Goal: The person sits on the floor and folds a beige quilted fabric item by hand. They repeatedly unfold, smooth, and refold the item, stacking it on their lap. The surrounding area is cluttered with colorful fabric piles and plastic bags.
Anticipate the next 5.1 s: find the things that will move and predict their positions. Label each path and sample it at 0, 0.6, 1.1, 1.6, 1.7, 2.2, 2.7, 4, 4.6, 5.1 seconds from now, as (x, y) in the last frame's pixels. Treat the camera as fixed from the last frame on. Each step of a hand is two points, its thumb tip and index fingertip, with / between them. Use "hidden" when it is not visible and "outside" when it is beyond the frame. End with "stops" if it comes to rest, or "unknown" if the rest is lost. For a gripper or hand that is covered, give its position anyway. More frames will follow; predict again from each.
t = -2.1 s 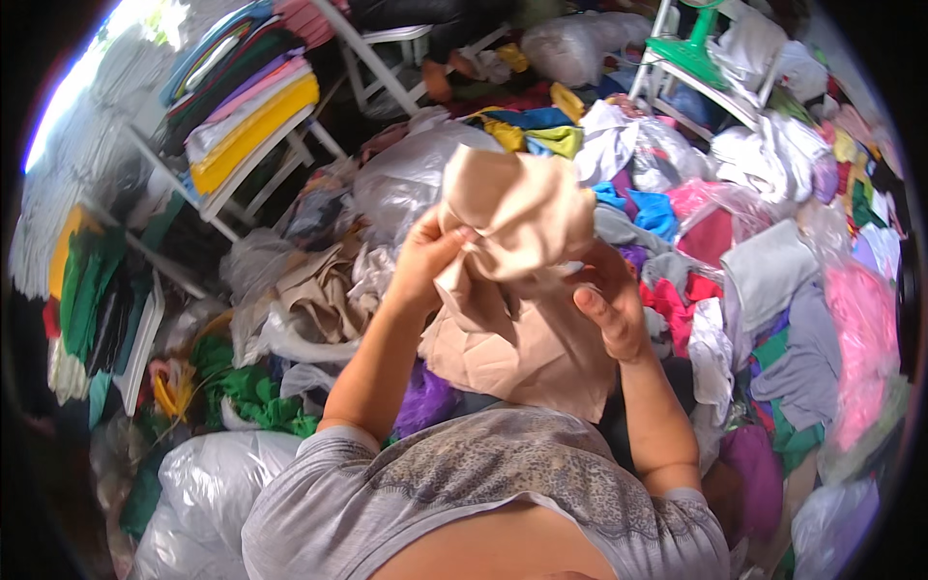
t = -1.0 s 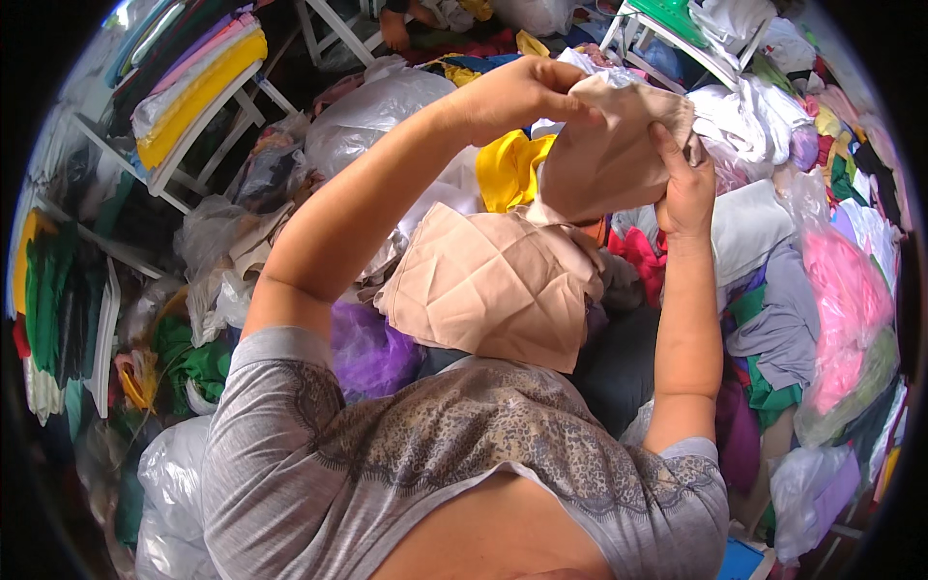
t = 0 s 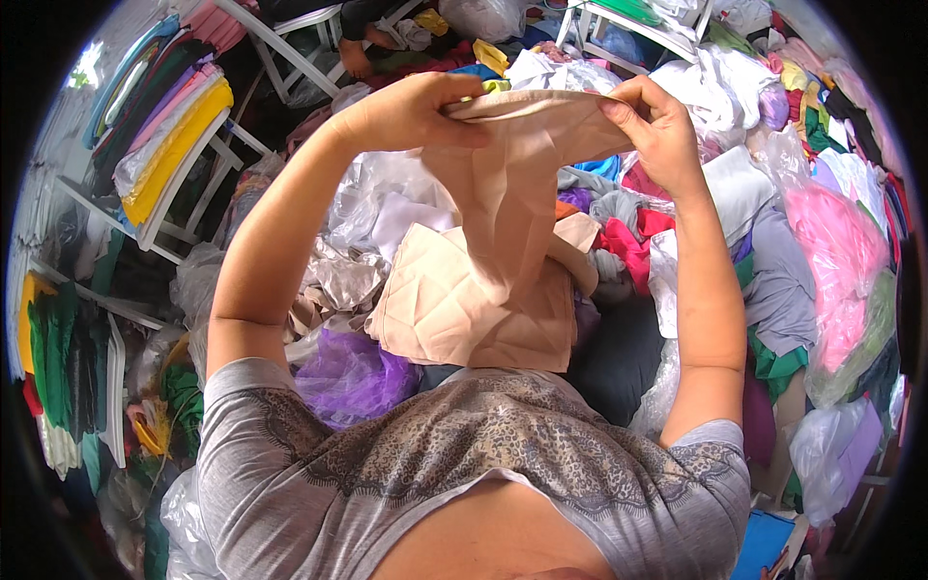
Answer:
beige cloth napkin: (519, 167) (465, 171) (479, 294) stops
beige cloth napkin: (576, 249) (576, 249) (576, 249) (578, 242) (585, 249) (617, 230) (582, 253) (520, 173) (497, 121) (466, 219)
left hand: (488, 140)/(469, 120) (337, 194)/(337, 177) (365, 295)/(378, 271) (515, 314)/(517, 275) (514, 313)/(515, 275) (563, 269)/(571, 235) (545, 241)/(593, 200) (422, 111)/(431, 102) (377, 60)/(393, 67) (339, 97)/(353, 108)
right hand: (602, 107)/(606, 106) (622, 195)/(622, 188) (571, 303)/(570, 298) (580, 255)/(580, 245) (591, 247)/(591, 237) (647, 214)/(646, 194) (641, 199)/(626, 188) (668, 168)/(664, 146) (688, 142)/(681, 129) (661, 131)/(650, 128)

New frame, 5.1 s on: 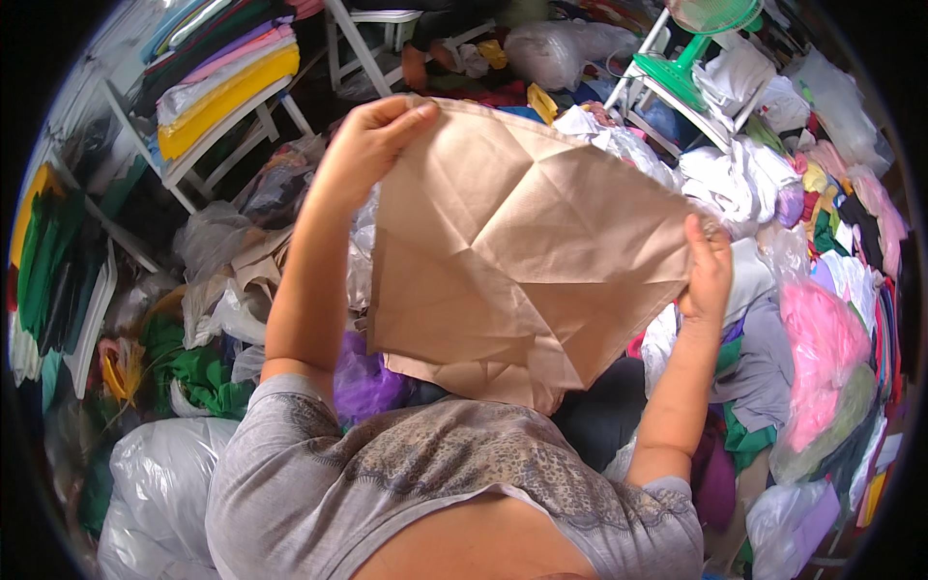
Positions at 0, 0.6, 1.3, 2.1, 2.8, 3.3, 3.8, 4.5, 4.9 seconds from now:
beige cloth napkin: (522, 254) (484, 336) (484, 336) (484, 336) (484, 336) (484, 336) hidden hidden hidden
beige cloth napkin: hidden (275, 271) (356, 216) (499, 206) (521, 206) (518, 275) (485, 322) stops
left hand: (431, 105)/(438, 120) (312, 257)/(312, 235) (325, 172)/(319, 171) (492, 138)/(485, 159) (457, 123)/(469, 115) (398, 281)/(418, 279) (507, 479)/(587, 414) (510, 408)/(541, 365) (571, 443)/(599, 406)
right hand: (693, 216)/(683, 211) (600, 278)/(608, 271) (584, 242)/(586, 225) (595, 178)/(591, 143) (648, 166)/(649, 164) (640, 328)/(638, 329) (544, 391)/(541, 380) (535, 387)/(535, 380) (537, 386)/(536, 379)

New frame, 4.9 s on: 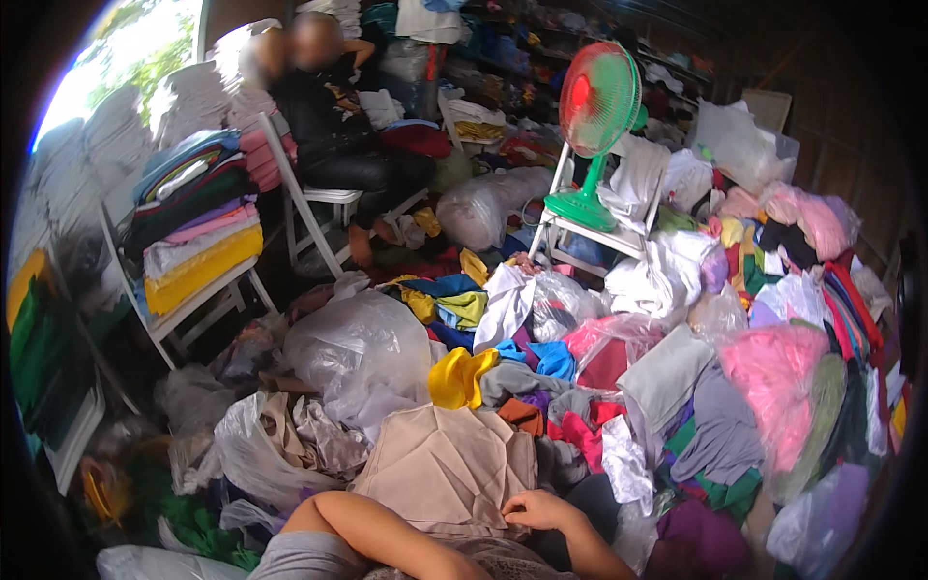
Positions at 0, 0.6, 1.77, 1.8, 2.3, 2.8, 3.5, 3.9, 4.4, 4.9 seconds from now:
beige cloth napkin: hidden hidden (289, 428) (288, 427) (292, 391) (437, 389) (452, 378) (447, 378) (482, 350) (507, 315)
left hand: (534, 552)/(557, 519) outside (355, 410)/(350, 402) (331, 408)/(323, 401) (269, 357)/(281, 363) (427, 337)/(428, 364) (438, 356)/(452, 328) (433, 326)/(442, 325) (396, 317)/(396, 304) (416, 234)/(421, 246)
right hand: (506, 519)/(505, 514) (509, 516)/(507, 510) (544, 490)/(542, 481) (545, 488)/(543, 478) (523, 463)/(521, 452) (484, 398)/(484, 372) (467, 402)/(471, 375) (483, 379)/(485, 371) (555, 316)/(555, 310) (613, 290)/(611, 287)

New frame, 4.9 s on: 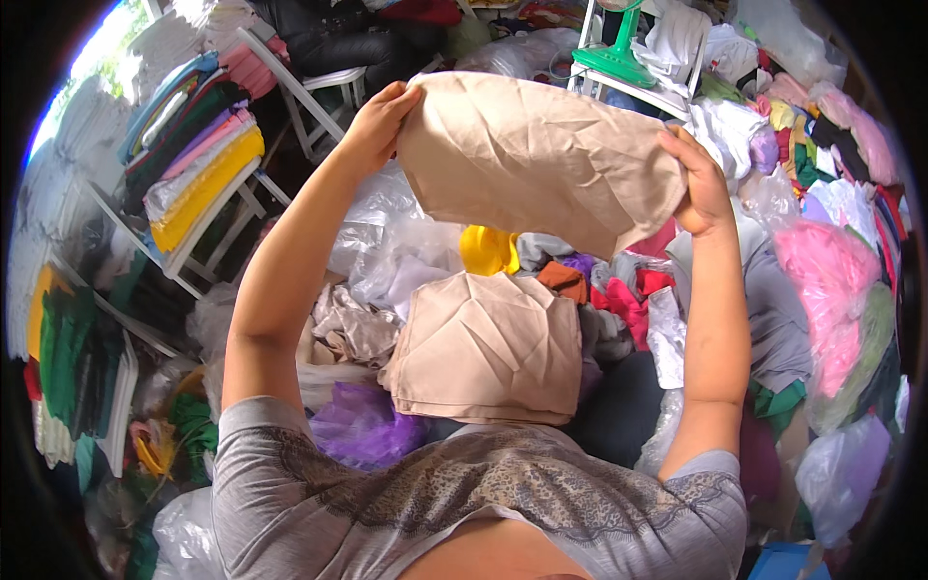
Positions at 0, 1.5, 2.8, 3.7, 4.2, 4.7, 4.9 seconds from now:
beige cloth napkin: (536, 159) (480, 325) (462, 384) stops
beige cloth napkin: hidden (301, 335) (272, 285) (498, 304) (498, 325) (510, 337) (504, 296)
left hand: (419, 84)/(427, 96) (386, 369)/(393, 364) (249, 290)/(255, 275) (399, 250)/(415, 243) (425, 296)/(418, 303) (458, 320)/(467, 319) (440, 268)/(462, 270)
right hand: (664, 136)/(660, 132) (588, 377)/(588, 370) (576, 387)/(573, 371) (581, 255)/(585, 259) (544, 283)/(548, 280) (556, 308)/(554, 292) (570, 286)/(566, 271)

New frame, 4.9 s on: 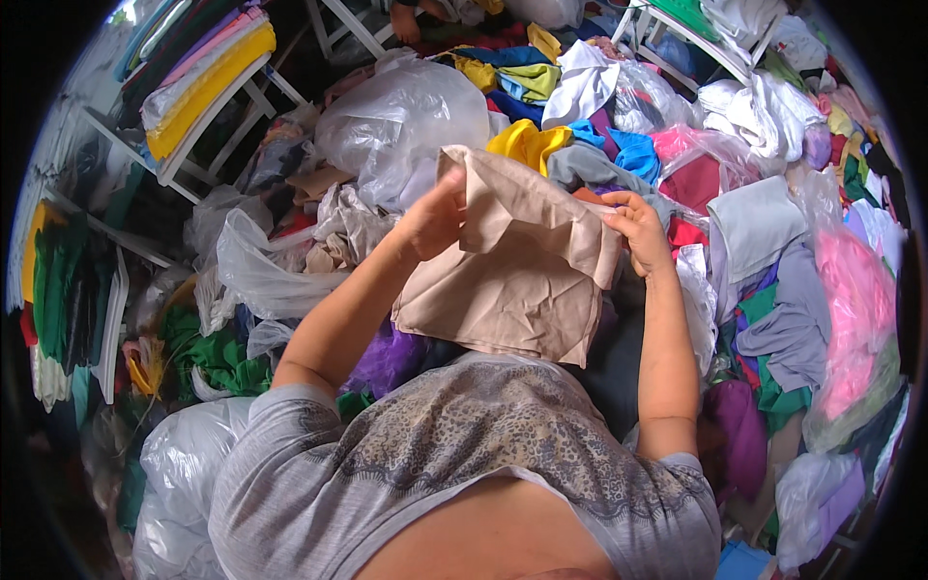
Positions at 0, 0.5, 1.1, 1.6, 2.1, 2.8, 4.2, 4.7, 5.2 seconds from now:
beige cloth napkin: (529, 215) (546, 196) (490, 278) stops
beige cloth napkin: hidden hidden hidden (301, 251) (271, 174) (334, 197) (540, 59) (542, 91) (550, 133)
beige cloth napkin: hidden hidden hidden hidden (347, 100) (397, 124) (337, 228) stops
left hand: (463, 173)/(486, 179) (495, 167)/(486, 123) (390, 259)/(372, 225) (299, 238)/(294, 237) (225, 115)/(224, 114) (249, 124)/(244, 127) outside outside (377, 115)/(385, 117)
right hand: (604, 217)/(601, 200) (601, 212)/(610, 182) (557, 325)/(565, 280) (569, 305)/(575, 259) (539, 269)/(541, 224) (413, 214)/(418, 198) (695, 73)/(694, 74) (708, 85)/(705, 85) (704, 182)/(703, 176)

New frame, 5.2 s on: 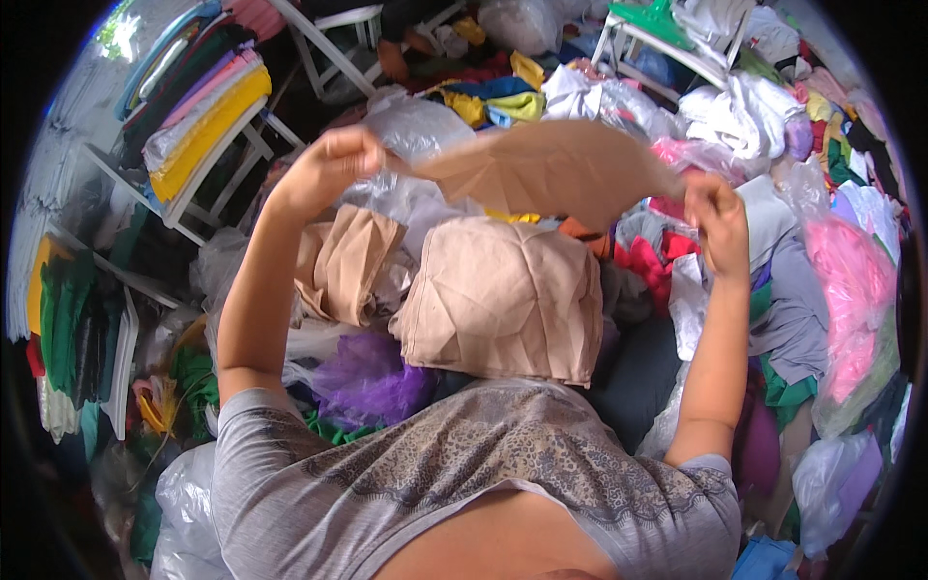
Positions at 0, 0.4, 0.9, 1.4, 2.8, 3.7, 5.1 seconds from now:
beige cloth napkin: (539, 167) (507, 299) (505, 265) (466, 205) (498, 301) stops
beige cloth napkin: (348, 264) (348, 264) (348, 264) (348, 264) (355, 260) (535, 117) (562, 96)
left hand: (378, 160)/(384, 162) (407, 358)/(414, 360) (377, 226)/(388, 222) (207, 162)/(204, 147) (300, 252)/(301, 243) (581, 10)/outside (420, 16)/(425, 14)
right hand: (687, 196)/(686, 190) (614, 355)/(615, 353) (652, 280)/(647, 277) (783, 238)/(780, 211) (574, 257)/(579, 231) (541, 120)/(604, 70) (710, 157)/(712, 153)

